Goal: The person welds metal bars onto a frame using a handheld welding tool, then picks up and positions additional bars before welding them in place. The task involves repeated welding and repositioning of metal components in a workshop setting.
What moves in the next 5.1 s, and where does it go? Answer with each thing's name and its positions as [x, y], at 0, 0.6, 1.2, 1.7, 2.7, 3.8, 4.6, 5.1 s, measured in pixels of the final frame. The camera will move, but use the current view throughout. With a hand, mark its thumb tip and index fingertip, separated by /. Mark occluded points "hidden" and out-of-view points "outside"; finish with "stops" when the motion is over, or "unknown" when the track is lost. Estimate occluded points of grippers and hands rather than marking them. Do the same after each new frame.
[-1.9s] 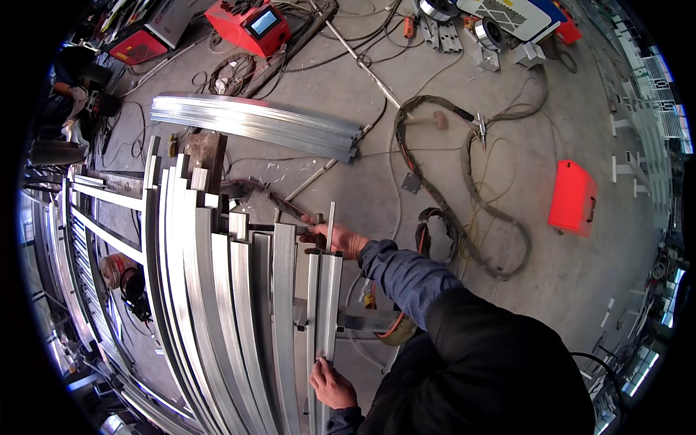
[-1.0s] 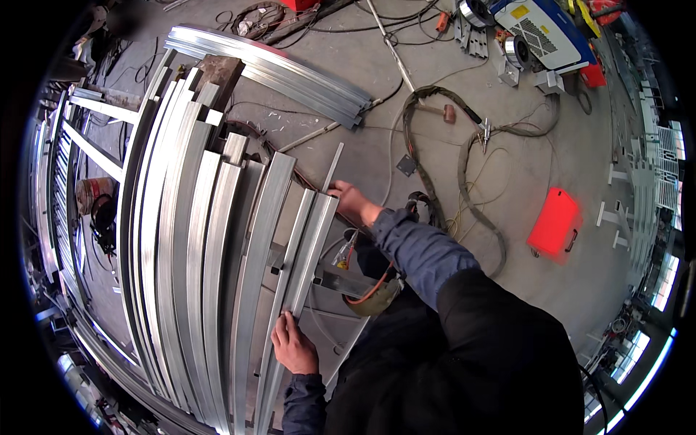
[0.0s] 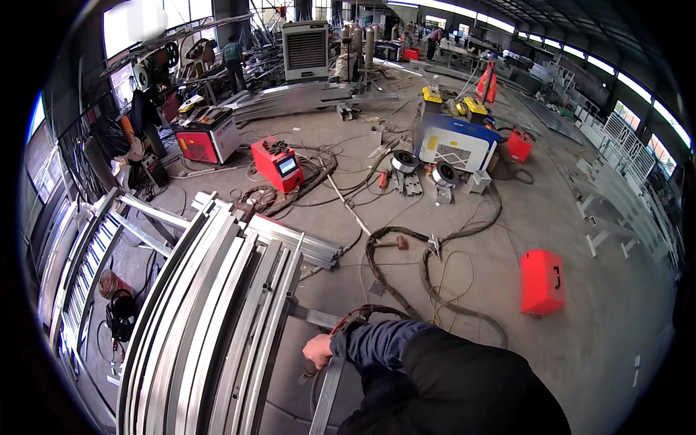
handheld welding gun: [309, 371] outside outside hidden hidden hidden hidden hidden
left hand: outside outside/[314, 425] outside outside unknown
right hand: [325, 365]/[318, 361] [381, 420]/[347, 426] outside unknown

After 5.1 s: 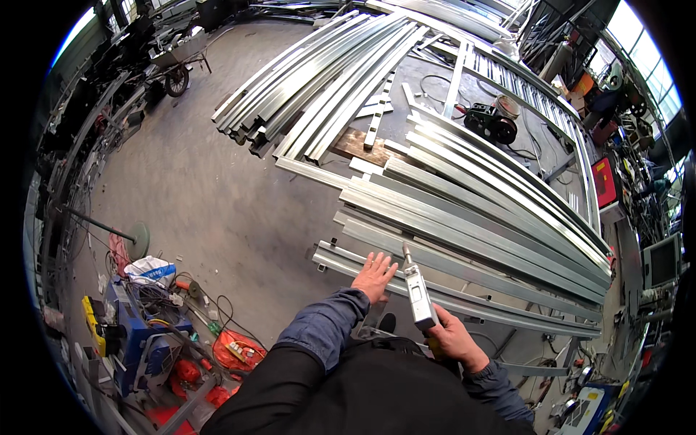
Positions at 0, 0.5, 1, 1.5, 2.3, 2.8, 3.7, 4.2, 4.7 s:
handheld welding gun: [420, 298] [352, 294] [345, 291] [347, 291] [349, 293] [350, 296] stops
right hand: [425, 326]/[421, 305] [368, 312]/[365, 298] [360, 308]/[358, 297] [362, 308]/[360, 296] [364, 310]/[363, 298] stops

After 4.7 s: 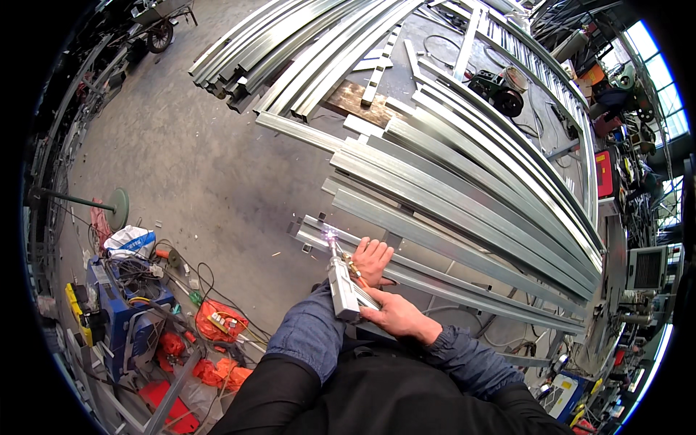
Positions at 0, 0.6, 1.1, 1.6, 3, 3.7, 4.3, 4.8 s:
handheld welding gun: [343, 291] [403, 276] [379, 224] [376, 222] [377, 226] [379, 227] [497, 257] [503, 366]
left hand: [388, 281]/[391, 249] [390, 275]/[390, 251] [394, 283]/[394, 268] [394, 289]/[395, 267] [389, 294]/[392, 269] [389, 289]/[390, 265] [388, 286]/[395, 254] [393, 283]/[403, 252]
right hand: [360, 310]/[359, 294] [419, 302]/[403, 292] [401, 231]/[397, 254] [396, 226]/[385, 249] [397, 231]/[392, 255] [400, 232]/[392, 254] [508, 276]/[482, 277] [506, 387]/[507, 370]

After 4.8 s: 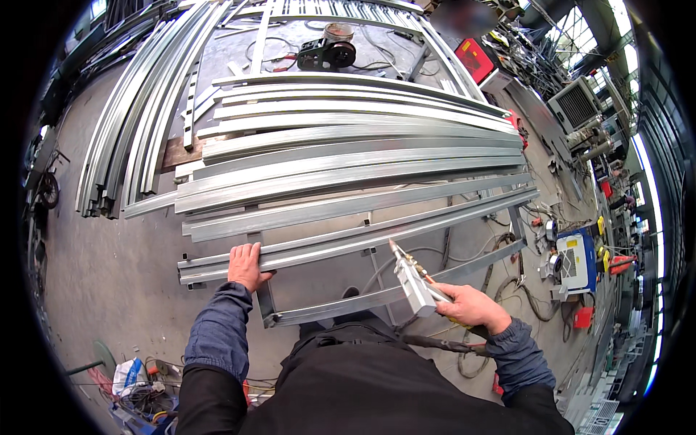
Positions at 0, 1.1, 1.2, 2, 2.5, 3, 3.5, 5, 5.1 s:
handheld welding gun: [414, 287] [396, 268] [396, 268] [395, 267] [396, 267] [397, 266] [397, 266] [406, 267] [406, 267]
left hand: [273, 274]/[261, 244] [331, 245]/[320, 237] [332, 245]/[321, 236] [333, 245]/[323, 237] [332, 244]/[322, 237] [331, 245]/[322, 237] [330, 245]/[321, 237] [327, 239]/[320, 235] [327, 238]/[321, 235]
right hand: [435, 307]/[427, 288] [420, 276]/[409, 264] [420, 275]/[409, 263] [416, 274]/[412, 268] [417, 274]/[411, 267] [419, 274]/[410, 265] [419, 274]/[411, 266] [428, 275]/[415, 264] [428, 275]/[414, 264]

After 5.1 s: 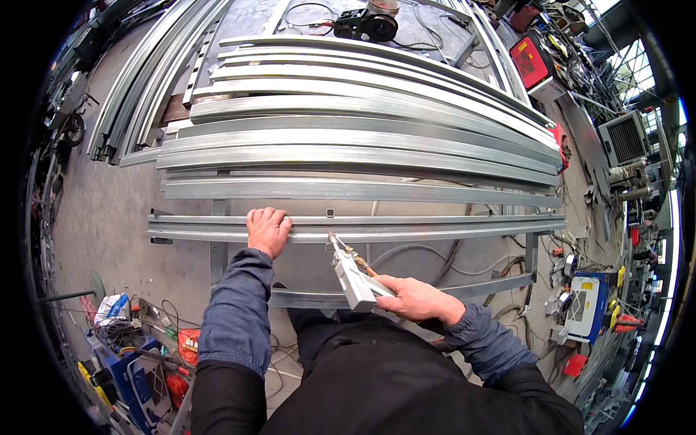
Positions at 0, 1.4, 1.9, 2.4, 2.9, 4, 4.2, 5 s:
handheld welding gun: [355, 281] [349, 275] [352, 275] [353, 277] [358, 278] [408, 197] [383, 195] [369, 196]
left hand: [288, 221]/[285, 216] [289, 221]/[284, 218] [287, 221]/[283, 217] [287, 221]/[283, 217] [283, 221]/[280, 207] [416, 246]/[405, 228] [421, 247]/[413, 226] [418, 250]/[410, 230]
right hand: [374, 300]/[370, 279] [370, 293]/[365, 273] [370, 293]/[368, 277] [372, 293]/[369, 279] [377, 299]/[372, 275] [433, 199]/[437, 221] [406, 194]/[410, 216] [390, 193]/[394, 215]

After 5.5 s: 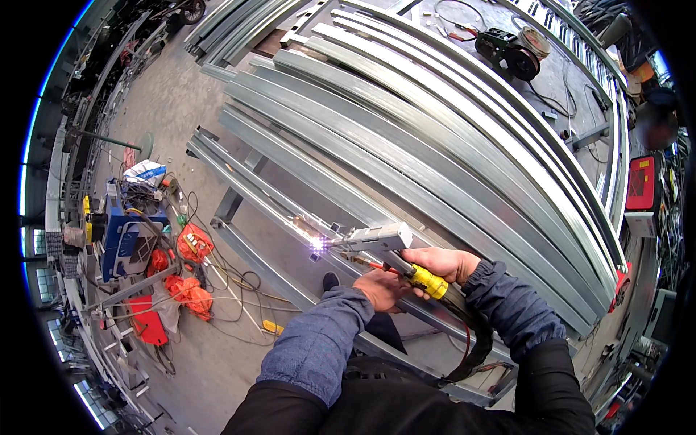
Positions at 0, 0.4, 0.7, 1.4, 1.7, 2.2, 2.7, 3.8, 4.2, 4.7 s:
handheld welding gun: [380, 239] [381, 240] [382, 242] [383, 246] [383, 251] [475, 301] [454, 429] [496, 402] [495, 395] [495, 395]
left hand: [400, 313]/[409, 288] [399, 312]/[410, 287] [400, 310]/[411, 286] [400, 309]/[408, 286] [398, 308]/[408, 286] [395, 309]/[405, 281] [399, 306]/[415, 279] [463, 323]/[455, 303] [464, 324]/[459, 305] [467, 322]/[462, 308]
right hand: [401, 250]/[391, 273] [403, 251]/[395, 276] [404, 253]/[397, 277] [404, 259]/[397, 279] [407, 264]/[397, 280] [488, 328]/[450, 324] outside/[462, 434] [498, 420]/[503, 401] [498, 413]/[501, 395] [498, 413]/[500, 396]

